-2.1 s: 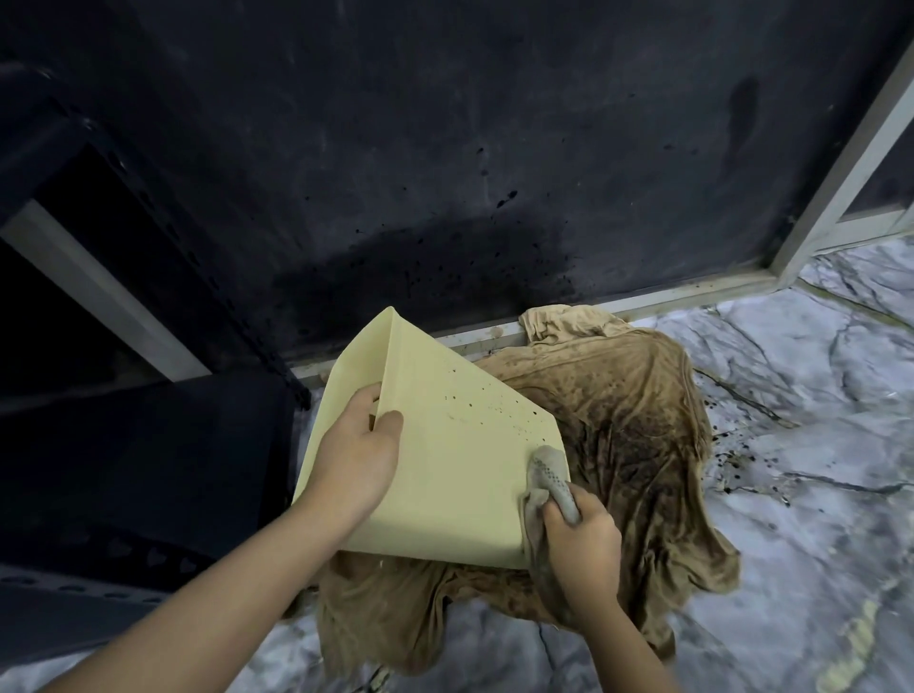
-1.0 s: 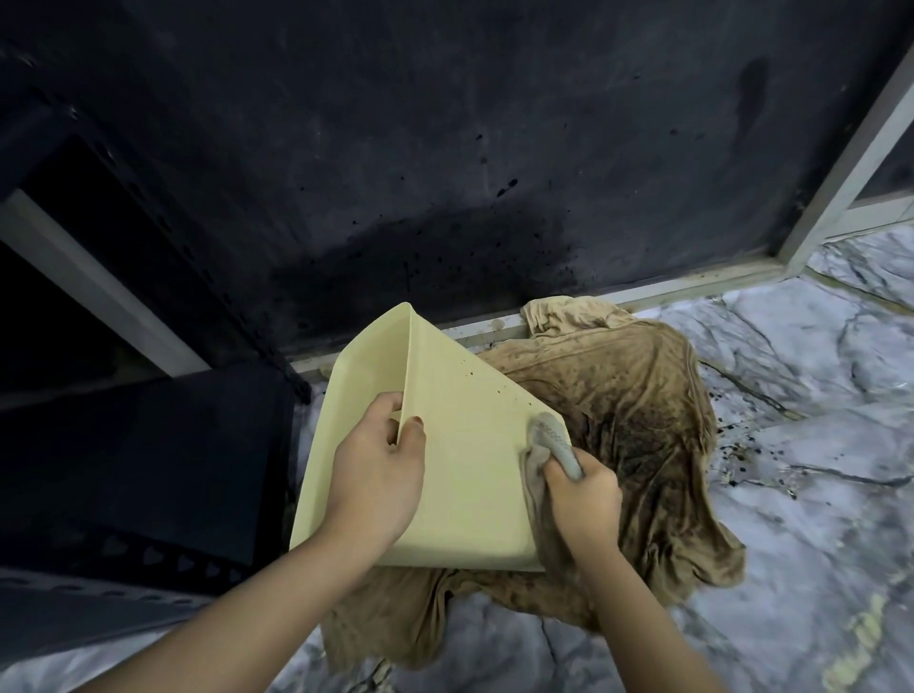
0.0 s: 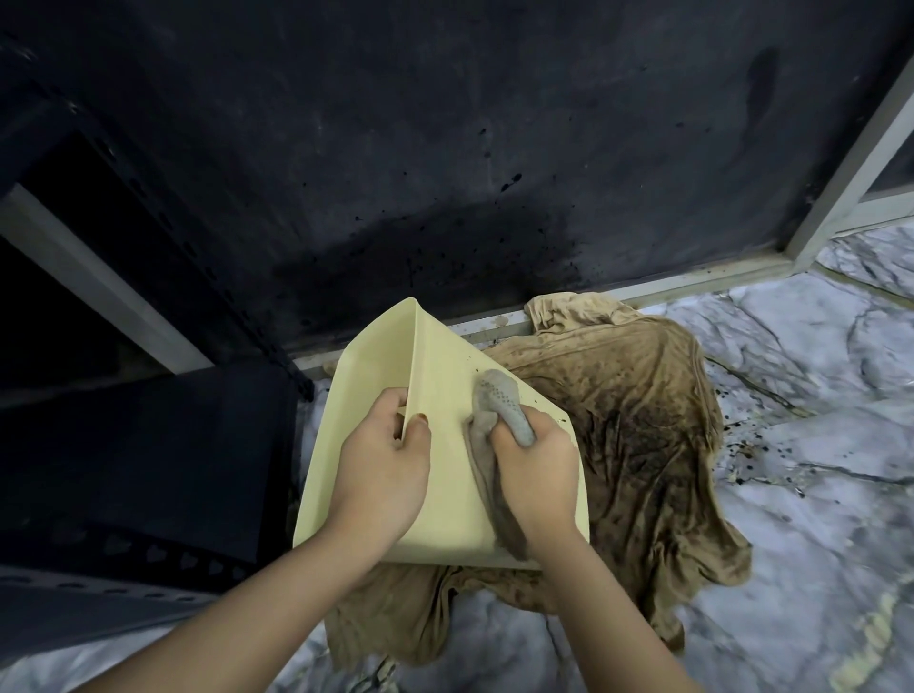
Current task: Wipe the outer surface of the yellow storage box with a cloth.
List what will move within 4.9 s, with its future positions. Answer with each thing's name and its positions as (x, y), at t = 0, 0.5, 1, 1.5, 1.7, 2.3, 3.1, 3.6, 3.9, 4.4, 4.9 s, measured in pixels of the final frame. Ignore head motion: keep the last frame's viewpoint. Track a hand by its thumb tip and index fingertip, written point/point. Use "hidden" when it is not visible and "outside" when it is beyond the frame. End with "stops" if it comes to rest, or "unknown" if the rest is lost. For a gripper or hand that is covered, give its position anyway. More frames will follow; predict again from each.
yellow plastic storage box: (438, 449) (437, 449) (430, 463) (442, 475) (446, 474) (444, 469) (442, 474) (443, 474) (442, 474) (444, 475) (451, 478)
small grey wiping cloth: (493, 429) (560, 480) (515, 461) (496, 417) (539, 433) (579, 479) (527, 408) (583, 461) (509, 417) (570, 414) (592, 471)
left hand: (415, 409)/(433, 399) (411, 416)/(422, 406) (407, 378)/(419, 388) (419, 395)/(426, 413) (424, 396)/(435, 412) (424, 390)/(443, 357) (429, 385)/(446, 381) (425, 383)/(442, 380) (423, 385)/(436, 382) (439, 391)/(457, 385) (451, 380)/(452, 330)
right hand: (499, 420)/(503, 442) (568, 474)/(559, 483) (518, 468)/(513, 462) (501, 408)/(493, 415) (543, 418)/(539, 439) (588, 479)/(579, 480) (533, 396)/(524, 409) (594, 454)/(584, 455) (515, 413)/(507, 410) (576, 391)/(565, 404) (605, 471)/(591, 475)

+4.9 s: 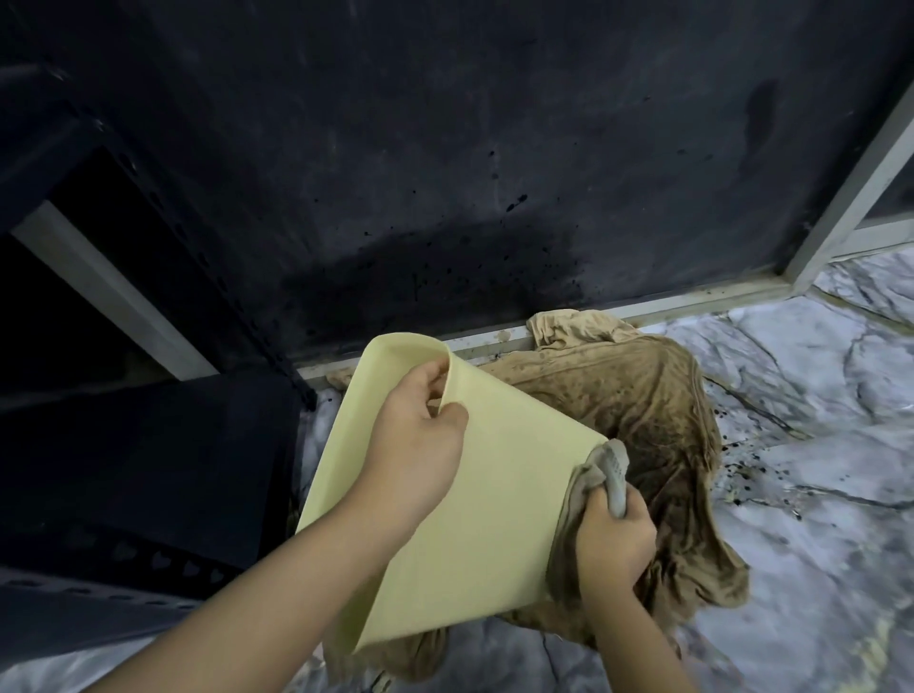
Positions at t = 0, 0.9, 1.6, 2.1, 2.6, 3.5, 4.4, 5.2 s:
yellow plastic storage box: (454, 493) (454, 452) (453, 450) (459, 452) (450, 447) (431, 443) (442, 443) (444, 446)
small grey wiping cloth: (591, 489) (500, 414) (593, 458) (508, 418) (582, 447) (473, 415) (480, 408) (552, 425)
left hand: (457, 396)/(458, 348) (439, 387)/(457, 387) (440, 389)/(465, 378) (440, 390)/(464, 379) (431, 403)/(452, 377) (409, 379)/(434, 388) (428, 385)/(453, 391) (425, 375)/(442, 369)
right hand: (604, 489)/(591, 493) (514, 402)/(503, 417) (607, 449)/(595, 464) (523, 407)/(512, 423) (590, 442)/(579, 447) (484, 403)/(474, 412) (496, 399)/(482, 399) (560, 418)/(554, 424)

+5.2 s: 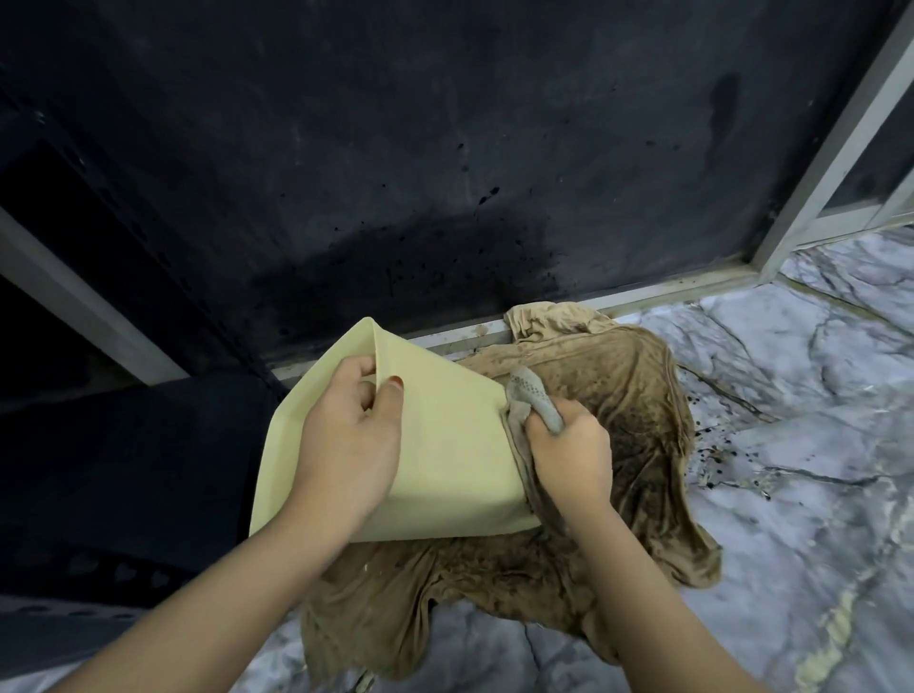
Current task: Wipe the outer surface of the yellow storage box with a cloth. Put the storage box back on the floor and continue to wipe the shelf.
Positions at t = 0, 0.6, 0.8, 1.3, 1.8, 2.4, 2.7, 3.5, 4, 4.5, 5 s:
yellow plastic storage box: (414, 443) (411, 439) (408, 438) (410, 434) (410, 434) (420, 434) (436, 434) (496, 467) (501, 482) (483, 442) (453, 414)
small grey wiping cloth: (527, 417) (468, 396) (520, 413) (548, 445) (462, 388) (574, 443) (515, 415) (585, 405) (622, 457) (614, 457) (543, 453)
left hand: (393, 372)/(411, 365) (385, 373)/(407, 376) (379, 374)/(400, 377) (382, 366)/(393, 365) (375, 365)/(385, 365) (390, 359)/(396, 370) (427, 361)/(432, 385) (499, 434)/(479, 437) (458, 476)/(426, 509) (402, 479)/(402, 479) (381, 447)/(380, 439)
right hand: (535, 410)/(529, 417) (479, 377)/(472, 390) (526, 393)/(523, 406) (557, 439)/(557, 443) (476, 366)/(471, 386) (584, 439)/(577, 449) (522, 389)/(510, 399) (566, 338)/(579, 369) (611, 396)/(616, 418) (606, 416)/(619, 431) (547, 425)/(555, 440)

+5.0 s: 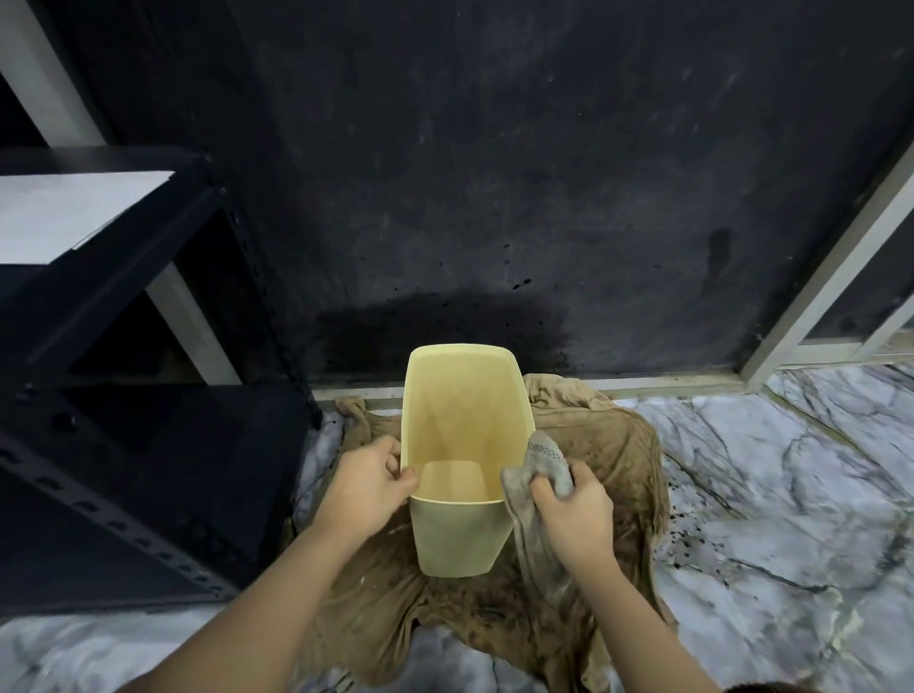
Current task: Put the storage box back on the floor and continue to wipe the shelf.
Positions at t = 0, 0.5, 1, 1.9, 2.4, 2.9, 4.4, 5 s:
small grey wiping cloth: (534, 497) (533, 509) (534, 607) (511, 603) (598, 502) outside hidden hidden
left hand: (411, 470)/(411, 464) (408, 469)/(393, 466) (453, 592)/(422, 521) (411, 563)/(397, 521) (439, 448)/(410, 408) unknown
right hand: (541, 477)/(545, 489) (539, 480)/(544, 495) (533, 561)/(544, 571) (520, 601)/(520, 582) (604, 480)/(599, 483) unknown

